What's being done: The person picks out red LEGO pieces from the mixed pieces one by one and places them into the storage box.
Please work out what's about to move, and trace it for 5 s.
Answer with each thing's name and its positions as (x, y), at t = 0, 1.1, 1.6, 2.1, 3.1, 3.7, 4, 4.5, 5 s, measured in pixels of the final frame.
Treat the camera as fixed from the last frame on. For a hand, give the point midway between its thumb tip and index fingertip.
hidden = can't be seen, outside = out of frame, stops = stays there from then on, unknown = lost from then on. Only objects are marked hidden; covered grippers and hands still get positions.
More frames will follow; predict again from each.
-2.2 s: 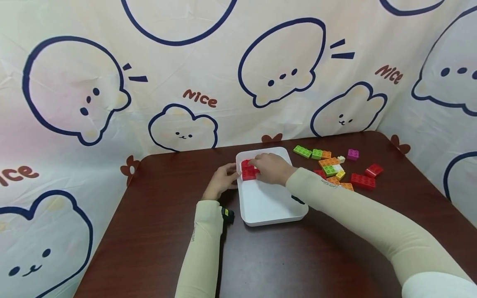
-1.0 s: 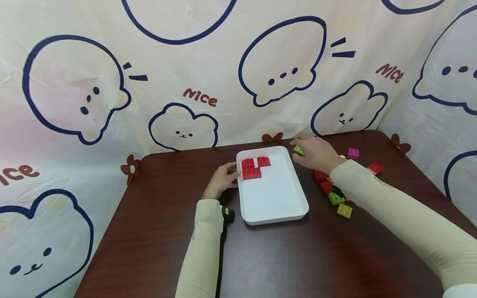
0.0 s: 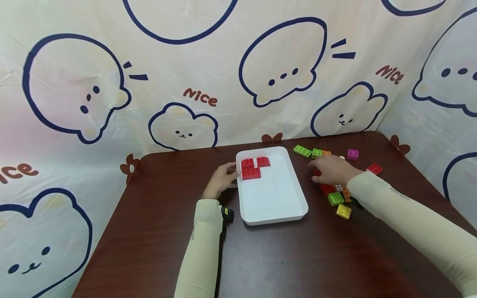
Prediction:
small red square brick: (317, 172) (317, 172) (311, 163) (298, 157) (274, 155) (272, 157) (270, 159) (273, 160) (274, 161)
right hand: (306, 173) (306, 174) (301, 164) (289, 159) (266, 159) (265, 162) (264, 164) stops

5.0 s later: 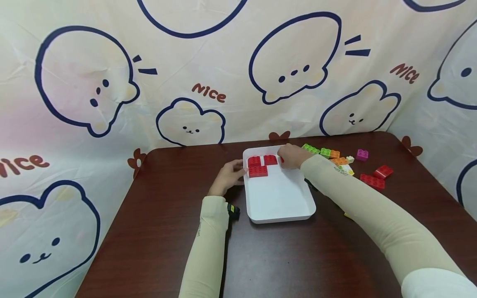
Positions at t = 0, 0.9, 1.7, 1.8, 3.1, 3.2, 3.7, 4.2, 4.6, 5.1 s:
right hand: (275, 163) (275, 162) (288, 154) (292, 153) (322, 164) (323, 166) (324, 179) (326, 186) (325, 188) (321, 188)

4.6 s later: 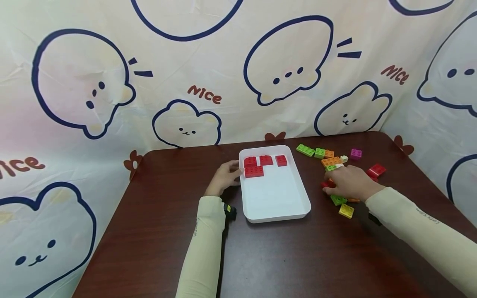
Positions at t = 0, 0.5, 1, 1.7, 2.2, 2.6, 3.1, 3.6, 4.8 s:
red curved brick: (328, 185) (325, 183) (321, 176) (318, 166) (307, 161) (296, 158) (284, 156) (275, 159) (270, 169)
right hand: (320, 187) (316, 187) (313, 179) (311, 167) (300, 163) (290, 161) (278, 161) (269, 162) (266, 172)

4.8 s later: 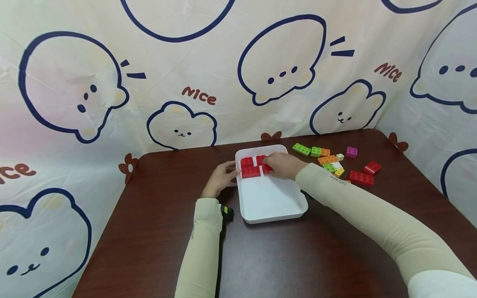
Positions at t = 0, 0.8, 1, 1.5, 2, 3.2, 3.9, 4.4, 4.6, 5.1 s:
right hand: (262, 172) (263, 174) (263, 174) (261, 172) (269, 163) (306, 151) (331, 150) (349, 153) (354, 155) (361, 163)

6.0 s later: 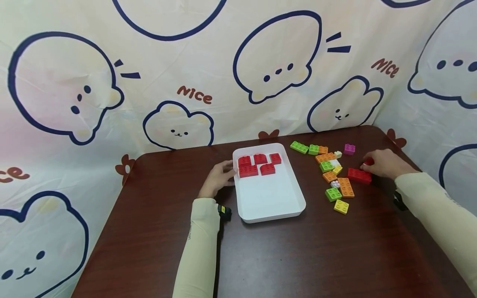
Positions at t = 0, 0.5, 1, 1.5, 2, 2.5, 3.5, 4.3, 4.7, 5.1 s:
red brick with white stripe: (369, 161) (369, 156) (360, 149) (349, 148) (335, 150) (323, 153) (291, 158) (269, 164) (259, 170) (254, 175)
right hand: (360, 165) (359, 159) (349, 152) (336, 149) (324, 152) (312, 154) (281, 160) (259, 167) (250, 173) (245, 178)

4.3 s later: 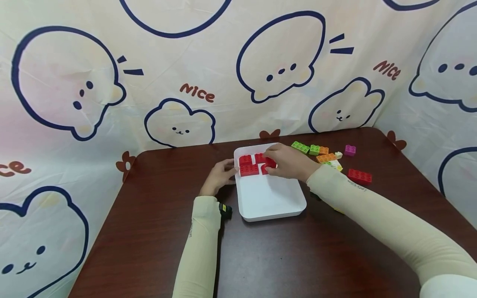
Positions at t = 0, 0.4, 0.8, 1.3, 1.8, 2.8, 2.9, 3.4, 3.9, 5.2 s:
red brick with white stripe: (271, 163) (261, 169) (256, 174) (252, 181) (249, 188) stops
right hand: (260, 166) (251, 172) (246, 177) (241, 184) (239, 192) (239, 192) (239, 190) (253, 181) (265, 176) (309, 163)

